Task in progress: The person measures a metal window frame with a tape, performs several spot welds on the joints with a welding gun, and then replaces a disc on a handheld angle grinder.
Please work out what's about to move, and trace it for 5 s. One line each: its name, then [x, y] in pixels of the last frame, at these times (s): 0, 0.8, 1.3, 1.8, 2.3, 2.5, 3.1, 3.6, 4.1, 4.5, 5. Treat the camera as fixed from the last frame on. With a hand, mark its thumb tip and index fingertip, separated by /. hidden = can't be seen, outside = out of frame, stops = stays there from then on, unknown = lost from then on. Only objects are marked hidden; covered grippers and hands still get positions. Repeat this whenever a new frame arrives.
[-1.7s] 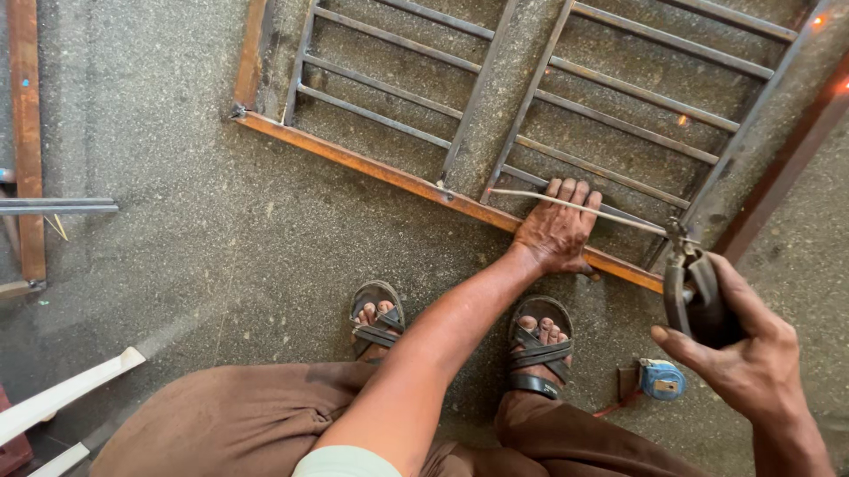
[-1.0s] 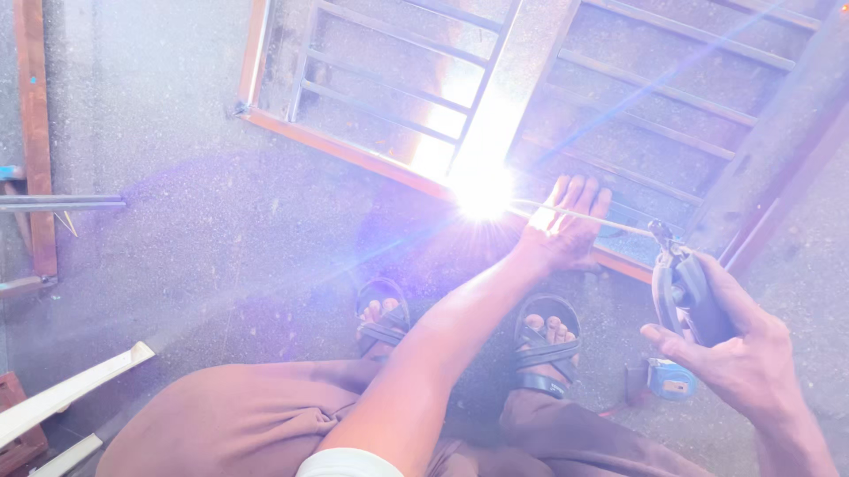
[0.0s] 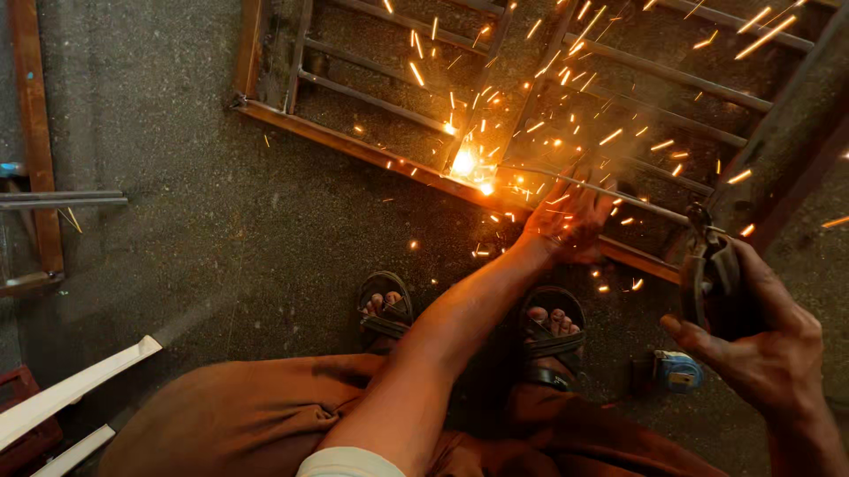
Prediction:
black welding electrode holder: [716, 285] [696, 287] [694, 291] [691, 288] outside outside [798, 284] [817, 284] [836, 284] stops
small rusty metal spacer piece: [641, 375] [641, 375] [641, 375] [641, 375] [641, 375] [641, 375] [641, 375] [641, 375] [658, 362] [651, 380] [635, 345]
blue tape measure with red strap: [678, 371] [678, 371] [678, 371] [678, 371] [678, 371] [678, 371] [678, 371] [678, 371] [677, 363] [700, 383] [686, 383]
left hand: [604, 216]/[614, 174] [600, 255]/[610, 178] [598, 261]/[608, 180] [603, 244]/[607, 179] [607, 266]/[620, 182] [606, 264]/[620, 180] [602, 266]/[616, 181] [600, 263]/[613, 179] [610, 271]/[627, 186] [607, 269]/[626, 181] [616, 262]/[634, 172]
right hand: [671, 324]/[738, 240] [655, 334]/[713, 250] [652, 337]/[709, 251] [649, 333]/[698, 245] [833, 309]/outside [814, 308]/outside [760, 280]/[843, 268] [763, 256]/[834, 248] [650, 348]/[674, 342] [634, 381]/[668, 372] [621, 343]/[637, 337]

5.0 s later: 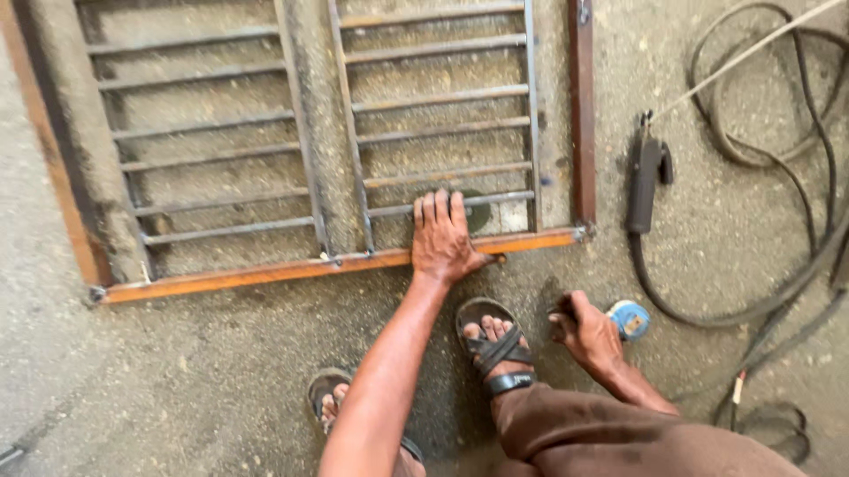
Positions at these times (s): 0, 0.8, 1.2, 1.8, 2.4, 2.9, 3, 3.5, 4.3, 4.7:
small rusty metal spacer piece: [564, 311] [531, 223] [525, 226] [526, 227] [530, 223] [531, 226] stops
left hand: [496, 261]/[454, 192] [500, 262]/[454, 194] [501, 262]/[452, 195] [503, 263]/[454, 195] [502, 264]/[457, 193] [501, 263]/[456, 192] [509, 262]/[455, 197] [493, 259]/[489, 198] [485, 266]/[479, 202] [485, 269]/[479, 203]
right hand: [555, 317]/[563, 303] [532, 226]/[530, 215] [532, 224]/[528, 219] [534, 228]/[527, 220] [540, 222]/[529, 217] [538, 231]/[538, 213] [540, 228]/[550, 208] [546, 225]/[550, 204] [550, 227]/[553, 206] [542, 232]/[551, 202]

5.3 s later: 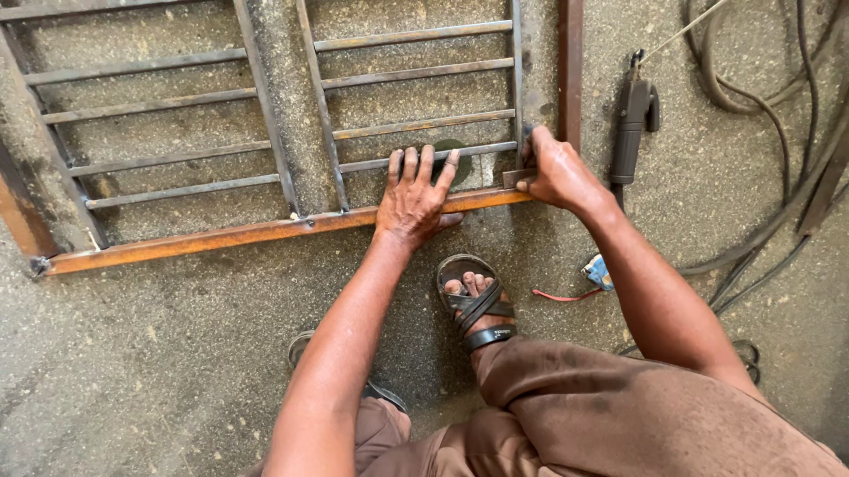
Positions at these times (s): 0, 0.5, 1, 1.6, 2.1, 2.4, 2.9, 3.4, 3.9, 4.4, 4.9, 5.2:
black welding electrode holder: [630, 131] [630, 131] [630, 131] [630, 131] [630, 131] [630, 131] [630, 131] [630, 131] [630, 131] [638, 128] [833, 157] outside
small rusty metal spacer piece: [515, 179] [517, 175] [517, 175] [515, 177] [514, 173] [511, 176] [512, 186] [511, 174] [618, 15] hidden hidden hidden
right hand: [522, 181]/[532, 156] [519, 182]/[531, 156] [521, 180]/[537, 152] [520, 181]/[535, 150] [527, 171]/[534, 144] [520, 182]/[533, 151] [519, 193]/[531, 159] [517, 184]/[530, 147] outside [596, 139]/[655, 136] [757, 185]/outside [743, 273]/[848, 191]

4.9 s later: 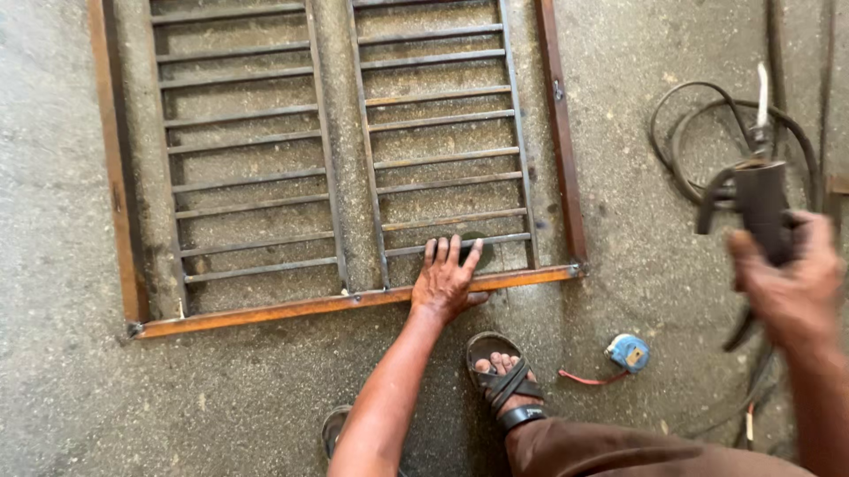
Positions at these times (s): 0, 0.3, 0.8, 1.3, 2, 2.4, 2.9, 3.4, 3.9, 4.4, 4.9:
black welding electrode holder: [759, 212] [832, 218] [733, 252] [713, 247] [705, 244] [702, 241] [706, 230] [661, 257] [671, 258] [669, 261] [666, 263]
right hand: [721, 241]/[790, 221] [726, 306]/[781, 235] [715, 308]/[731, 219] [695, 300]/[705, 217] [688, 298]/[695, 217] [690, 291]/[691, 212] [701, 285]/[705, 201] [679, 321]/[669, 225] [698, 330]/[680, 230] [692, 321]/[675, 230] [686, 329]/[672, 231]

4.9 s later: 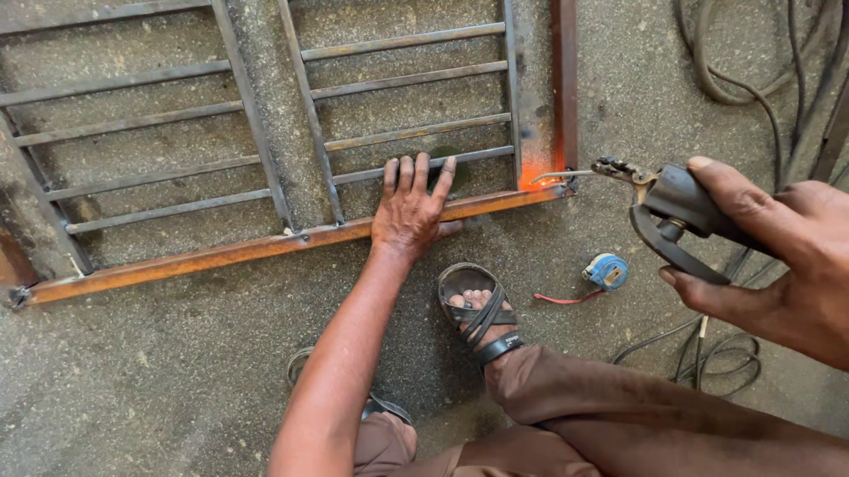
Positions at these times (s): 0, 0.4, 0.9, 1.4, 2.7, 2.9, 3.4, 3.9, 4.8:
black welding electrode holder: [692, 212] [672, 212] [671, 212] [673, 205] [756, 214] [742, 217] [732, 221] [763, 229] [661, 134]
right hand: [681, 277]/[697, 160] [672, 284]/[684, 164] [666, 285]/[675, 168] [660, 261]/[671, 151] [687, 299]/[746, 198] [683, 304]/[728, 204] [679, 302]/[719, 204] [700, 293]/[728, 247] [635, 168]/[672, 143]

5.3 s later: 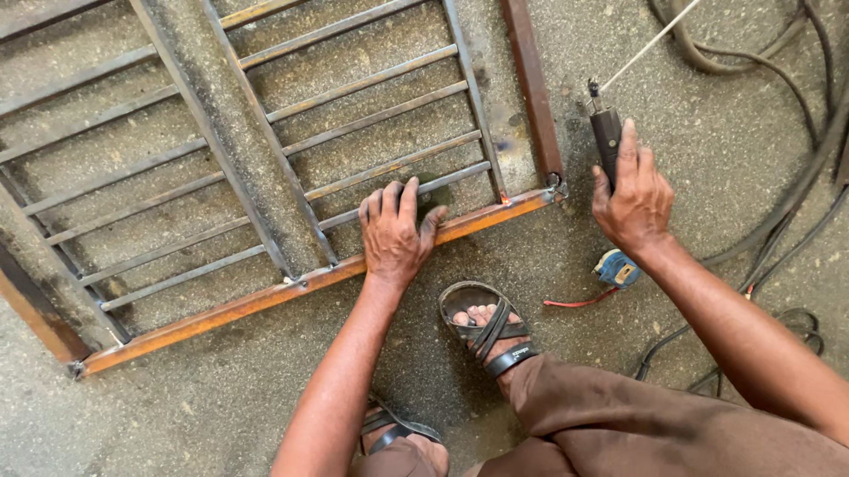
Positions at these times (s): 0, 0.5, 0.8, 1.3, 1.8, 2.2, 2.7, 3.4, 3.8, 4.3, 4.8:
black welding electrode holder: [609, 143] [648, 85] [653, 94] stops
left hand: [443, 211]/[412, 179] [415, 204]/[413, 184] [418, 199]/[409, 186] [418, 201]/[412, 187] [416, 196]/[407, 183] [412, 200]/[408, 190] [417, 196]/[411, 181] [422, 194]/[416, 180] [416, 197]/[416, 180] [432, 192]/[428, 181] [430, 171]/[420, 166]
right hand: [599, 172]/[636, 123] [627, 121]/[669, 74] [583, 146]/[591, 125] [467, 130]/[505, 124] [472, 120]/[497, 121] [474, 127]/[497, 129] [474, 122]/[498, 124] [482, 116]/[500, 121] [557, 149]/[563, 138] [672, 271]/[703, 252] [660, 357]/[688, 349]

